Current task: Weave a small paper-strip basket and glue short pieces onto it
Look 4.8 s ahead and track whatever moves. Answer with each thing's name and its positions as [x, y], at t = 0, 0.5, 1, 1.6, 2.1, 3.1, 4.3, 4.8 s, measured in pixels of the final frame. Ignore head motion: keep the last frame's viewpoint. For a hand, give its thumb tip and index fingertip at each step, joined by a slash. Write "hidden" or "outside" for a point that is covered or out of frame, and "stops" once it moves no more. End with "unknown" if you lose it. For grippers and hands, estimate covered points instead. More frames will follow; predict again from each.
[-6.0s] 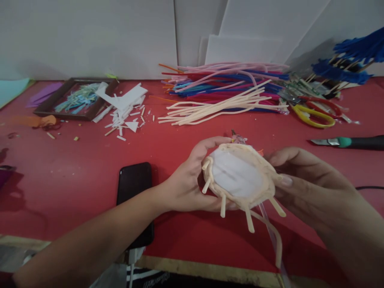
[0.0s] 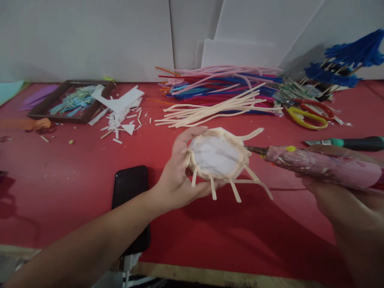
small cream woven basket with white base: [217, 155] [215, 153] [223, 162] [232, 177] [233, 181] [233, 179] [230, 178] [229, 177]
pink hot glue gun: hidden hidden [270, 143] [257, 152] stops
left hand: [234, 196]/[216, 163] [232, 193]/[222, 140] [233, 200]/[226, 149] [229, 216]/[238, 154] [233, 234]/[237, 159] [233, 227]/[237, 154] [233, 229]/[232, 152] [231, 226]/[229, 151]

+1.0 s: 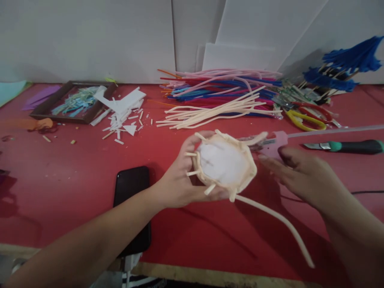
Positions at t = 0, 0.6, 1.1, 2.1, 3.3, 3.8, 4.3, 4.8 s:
small cream woven basket with white base: [224, 163] [232, 178] [233, 182] [233, 180] [231, 179] [230, 177] [234, 183] [234, 187]
pink hot glue gun: [270, 145] [257, 154] stops
left hand: [234, 201]/[227, 150] [229, 216]/[239, 155] [234, 234]/[238, 160] [233, 227]/[237, 156] [234, 229]/[233, 154] [232, 226]/[230, 153] [233, 237]/[238, 157] [234, 240]/[241, 164]
right hand: [258, 154]/[286, 171] [274, 164]/[266, 159] [274, 172]/[275, 174] [269, 187]/[273, 182] [256, 188]/[258, 172] [264, 183]/[262, 175] [257, 193]/[262, 189] [263, 197]/[256, 192]

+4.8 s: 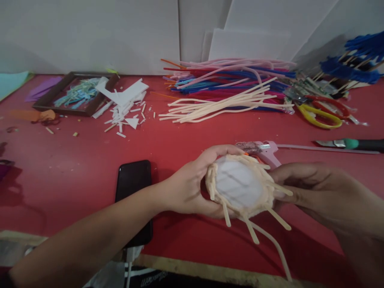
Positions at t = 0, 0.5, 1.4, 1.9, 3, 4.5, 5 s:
small cream woven basket with white base: [239, 184] [238, 186] [238, 180] [236, 175] [226, 156] [217, 143] [215, 142]
pink hot glue gun: [266, 150] [266, 150] [266, 150] [266, 150] [266, 150] hidden [324, 181]
left hand: [238, 239]/[248, 160] [236, 236]/[246, 161] [235, 223]/[242, 154] [235, 217]/[238, 155] [237, 192]/[222, 134] [230, 174]/[200, 115] [227, 171]/[199, 125]
right hand: [271, 195]/[263, 190] [265, 195]/[261, 192] [261, 183]/[254, 180] [264, 180]/[256, 174] [250, 186]/[240, 191] unknown

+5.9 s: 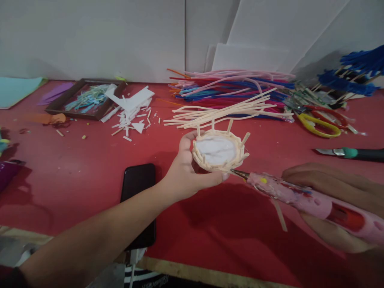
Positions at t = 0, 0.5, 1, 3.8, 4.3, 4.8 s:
small cream woven basket with white base: [218, 150] [218, 150] [218, 151] [228, 159] stops
pink hot glue gun: [303, 199] [303, 198] [308, 196] hidden [330, 180] [281, 155]
left hand: [232, 176]/[202, 138] [233, 175]/[201, 136] [232, 175]/[202, 137] [231, 185]/[221, 149] [232, 183]/[225, 148] [233, 187]/[220, 139]
right hand: [286, 199]/[282, 190] [288, 196]/[288, 193] [299, 193]/[295, 196] unknown

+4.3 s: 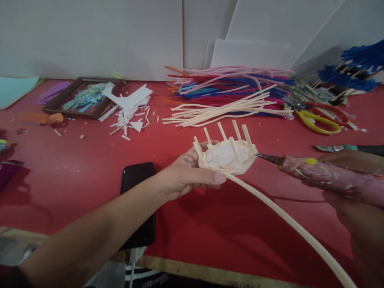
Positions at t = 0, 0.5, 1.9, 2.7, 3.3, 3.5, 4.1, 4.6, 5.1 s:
small cream woven basket with white base: [227, 157] [226, 154] [220, 156] [225, 160] [231, 165] [231, 166] [233, 169] [234, 171] [236, 179]
pink hot glue gun: [330, 177] [280, 152] [265, 155] stops
left hand: [231, 181]/[225, 146] [232, 185]/[219, 137] [230, 183]/[209, 140] [234, 186]/[214, 145] [236, 194]/[221, 148] [236, 195]/[221, 147] [234, 203]/[227, 147] [233, 207]/[230, 149] [224, 214]/[233, 161]
right hand: [315, 186]/[309, 183] [263, 158]/[262, 171] [259, 183]/[254, 190] [260, 179]/[260, 184] [262, 180]/[261, 186] [261, 180]/[261, 184] [267, 177]/[266, 181] [266, 180]/[263, 182] [258, 190]/[266, 191]

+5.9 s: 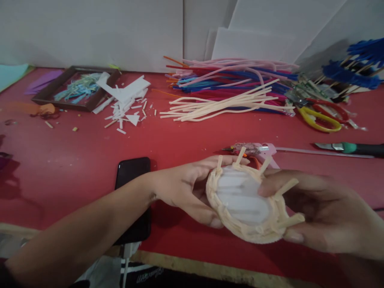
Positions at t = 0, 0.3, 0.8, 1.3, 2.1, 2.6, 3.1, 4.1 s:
small cream woven basket with white base: [246, 200] [247, 184] [243, 165] [242, 166] [238, 170] [234, 170] [228, 161] [221, 150]
left hand: [216, 241]/[258, 192] [235, 231]/[247, 141] [241, 209]/[229, 125] [244, 209]/[234, 139] [240, 211]/[238, 139] [237, 212]/[235, 136] [242, 198]/[224, 128] [237, 183]/[208, 114]
right hand: [267, 227]/[265, 199] [262, 213]/[268, 187] [252, 192]/[258, 175] [248, 191]/[254, 178] [245, 192]/[248, 181] [244, 195]/[245, 177] [248, 188]/[255, 185] [257, 184]/[251, 185]

